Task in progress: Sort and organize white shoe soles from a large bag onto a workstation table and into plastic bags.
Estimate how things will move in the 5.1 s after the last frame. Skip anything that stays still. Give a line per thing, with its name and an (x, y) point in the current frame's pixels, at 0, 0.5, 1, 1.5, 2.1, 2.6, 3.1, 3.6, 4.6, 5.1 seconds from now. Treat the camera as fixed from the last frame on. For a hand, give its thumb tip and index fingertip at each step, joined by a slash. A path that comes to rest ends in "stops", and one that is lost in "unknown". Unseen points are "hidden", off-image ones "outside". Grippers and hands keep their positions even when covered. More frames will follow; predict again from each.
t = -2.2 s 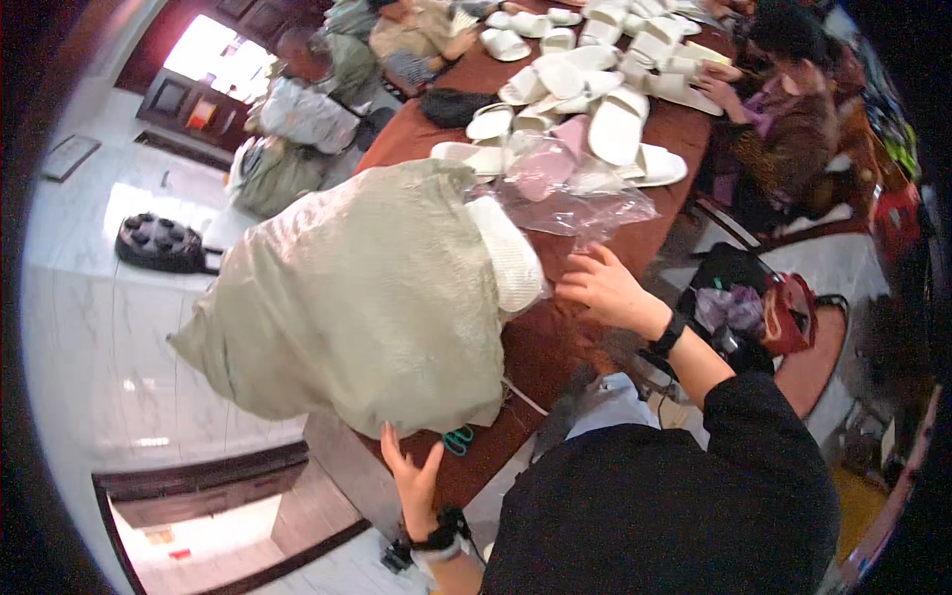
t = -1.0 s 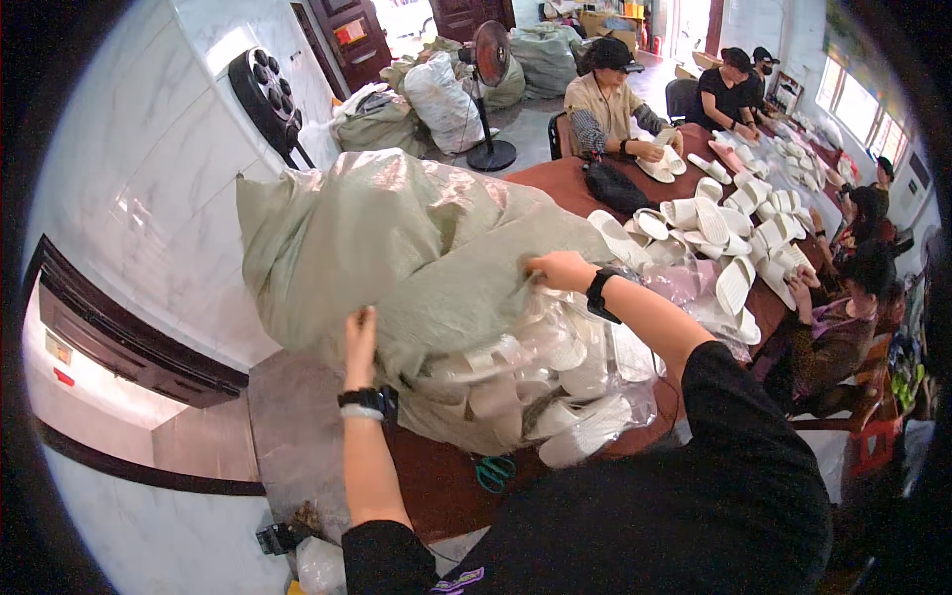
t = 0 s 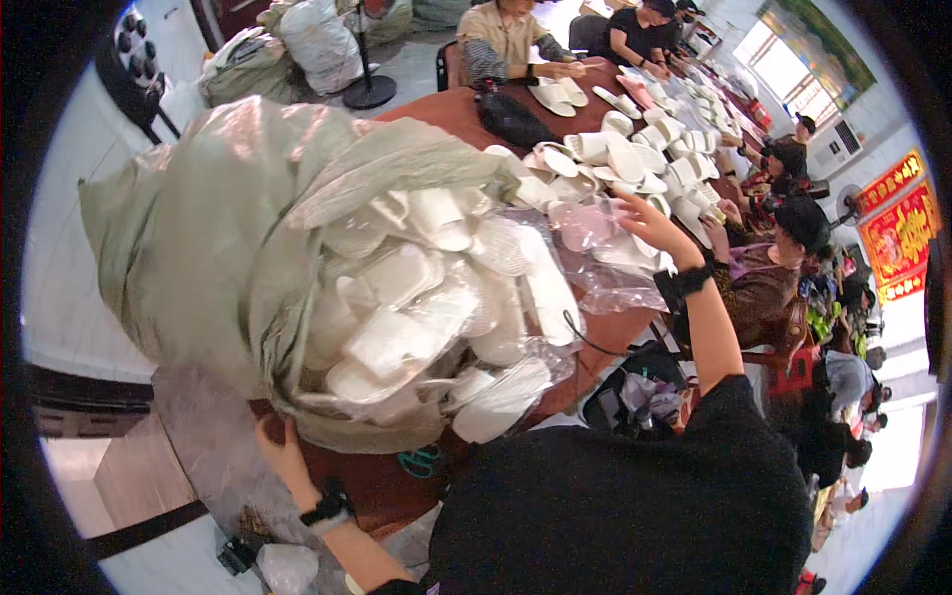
clear plastic bag: (602, 260) (591, 270) (588, 210) (462, 308) (427, 364) (459, 385) (481, 371) (468, 322) (500, 331) (471, 346)
left hand: (288, 422)/(266, 417) (372, 442)/(347, 439) (585, 357)/(539, 314) (384, 406)/(383, 391) (322, 461)/(325, 437) (326, 492)/(306, 445) (350, 475)/(338, 425) (415, 424)/(387, 402) (380, 432)/(375, 426) (359, 464)/(353, 456)
right hand: (619, 223)/(617, 192) (622, 292)/(620, 270) (669, 267)/(645, 260) (607, 289)/(569, 278) (552, 322)/(541, 302) (538, 296)/(522, 297) (581, 292)/(571, 291) (563, 258)/(550, 260) (593, 276)/(587, 262) (603, 314)/(621, 268)

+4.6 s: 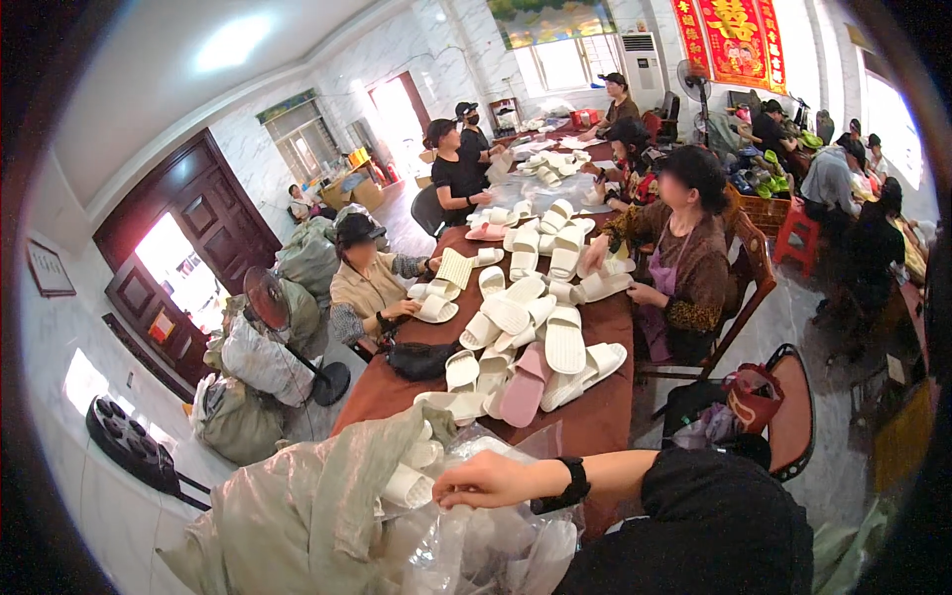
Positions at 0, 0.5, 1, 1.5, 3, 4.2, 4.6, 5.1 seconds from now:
clear plastic bag: (476, 543) (433, 574) (406, 573) outside outside outside outside outside
clear plastic bag: (497, 471) (497, 471) (497, 471) (497, 471) (481, 462) outside outside outside
right hand: (451, 506)/(444, 499) (458, 531)/(435, 508) (496, 562)/(464, 548) (470, 520)/(460, 530) (498, 433)/(504, 423) (304, 552)/(301, 538) outside outside

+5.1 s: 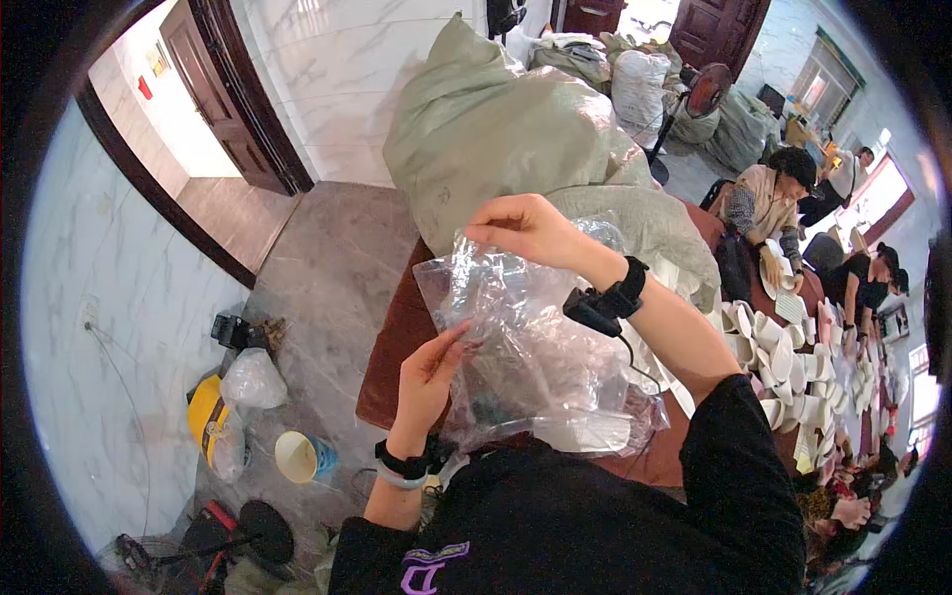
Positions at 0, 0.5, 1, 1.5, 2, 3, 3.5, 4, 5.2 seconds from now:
clear plastic bag: (498, 350) (528, 337) (527, 312) (541, 304) (502, 337) (497, 318) (477, 322) (478, 320) (460, 304)
clear plastic bag: (598, 424) (598, 424) (598, 424) (598, 424) (598, 424) (598, 424) (598, 424) (605, 423) (645, 408)
left hand: (458, 350)/(464, 327) (466, 357)/(454, 326) (456, 396)/(451, 383) (442, 393)/(415, 344) (408, 333)/(418, 326) (371, 339)/(377, 341) (362, 343)/(370, 342) (361, 338)/(366, 334) (348, 352)/(353, 345)
right hand: (473, 237)/(476, 244) (436, 267)/(433, 255) (498, 195)/(499, 187) (560, 182)/(559, 170) (540, 271)/(544, 208) (590, 306)/(606, 282) (670, 364)/(667, 359) (604, 412)/(615, 386) (665, 347)/(660, 335)

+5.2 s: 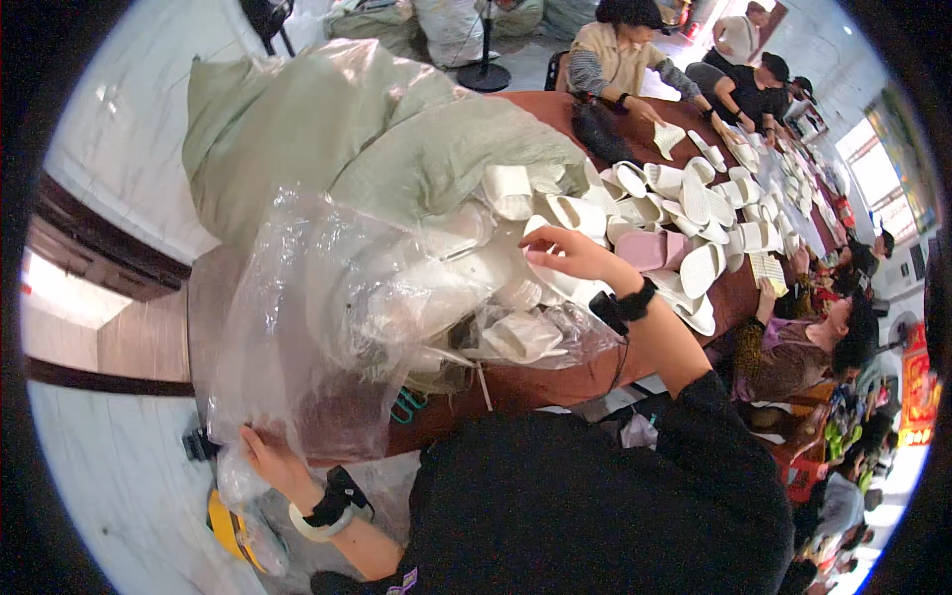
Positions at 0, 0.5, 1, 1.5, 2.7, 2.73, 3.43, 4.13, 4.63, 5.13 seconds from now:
clear plastic bag: (312, 327) (313, 325) (301, 321) (308, 317) (343, 309) (341, 314) (325, 366) (336, 340) (349, 328) (364, 326)
clear plastic bag: (543, 335) (522, 333) (569, 268) (574, 176) (548, 79) (544, 72) (348, 260) hidden hidden hidden
left hand: (245, 432)/(249, 421) (244, 432)/(247, 425) (237, 429)/(239, 421) (238, 418)/(243, 408) (264, 393)/(270, 373) (267, 401)/(270, 382) (266, 407)/(264, 383) (270, 406)/(274, 382) (250, 412)/(260, 391) (259, 415)/(257, 409)
right hand: (530, 263)/(524, 248) (502, 308)/(510, 305) (623, 184)/(616, 187) (635, 85)/(624, 84) outside outside (349, 390)/(341, 395) (392, 444)/(380, 449) (412, 384)/(388, 361) (448, 273)/(454, 274)

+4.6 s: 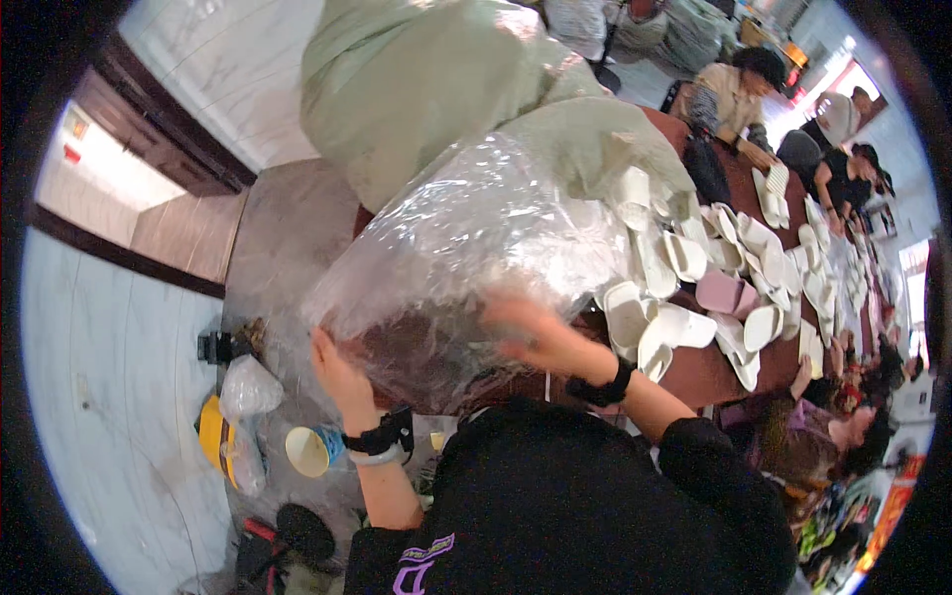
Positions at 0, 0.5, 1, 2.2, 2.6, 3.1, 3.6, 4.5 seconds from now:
clear plastic bag: (454, 275) (465, 279) (491, 283) (459, 269) (449, 246) (436, 255) stops
clear plastic bag: hidden (650, 262) (650, 262) (651, 284) (664, 265) (663, 240) (705, 222) (630, 219)
left hand: (316, 330)/(332, 312) (318, 336)/(313, 329) (359, 348)/(329, 323) (342, 341)/(335, 317) (340, 334)/(334, 310) (332, 342)/(325, 318) (327, 335)/(319, 311) (330, 330)/(321, 307)
right hand: (508, 350)/(494, 320) (563, 255)/(566, 258) (610, 275)/(601, 269) (683, 264)/(681, 272) (720, 206)/(710, 215) (726, 166)/(715, 173) (810, 163)/(804, 166) (607, 165)/(595, 133)

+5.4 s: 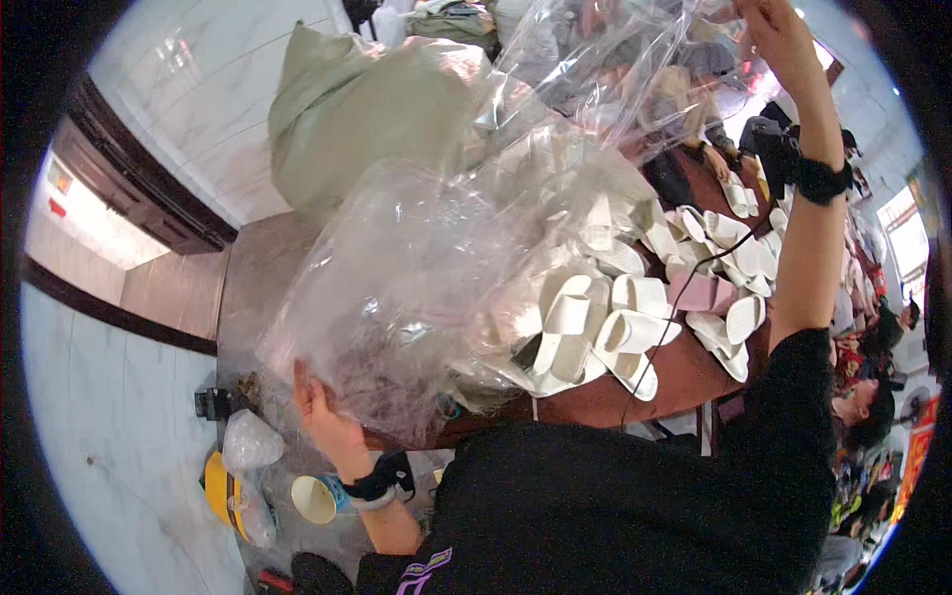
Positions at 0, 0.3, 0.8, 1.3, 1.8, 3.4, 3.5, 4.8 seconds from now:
clear plastic bag: (394, 297) (386, 327) (392, 321) (363, 380) (372, 328) (364, 395) stops
clear plastic bag: (610, 89) (453, 100) (491, 78) (363, 237) hidden hidden hidden hidden
clear plastic bag: hidden hidden hidden hidden hidden (561, 325) (564, 324) (692, 171)
left hand: (312, 381)/(296, 361) (324, 389)/(310, 371) (325, 394)/(311, 376) (321, 401)/(312, 379) (314, 406)/(319, 385) (370, 463)/(374, 462) (373, 465)/(377, 464) (390, 458)/(395, 451)
right hand: outside outside (623, 6)/(627, 8) (389, 353)/(366, 332) (410, 447)/(369, 413) (598, 341)/(600, 332) (603, 338)/(604, 329) (779, 160)/(766, 151)

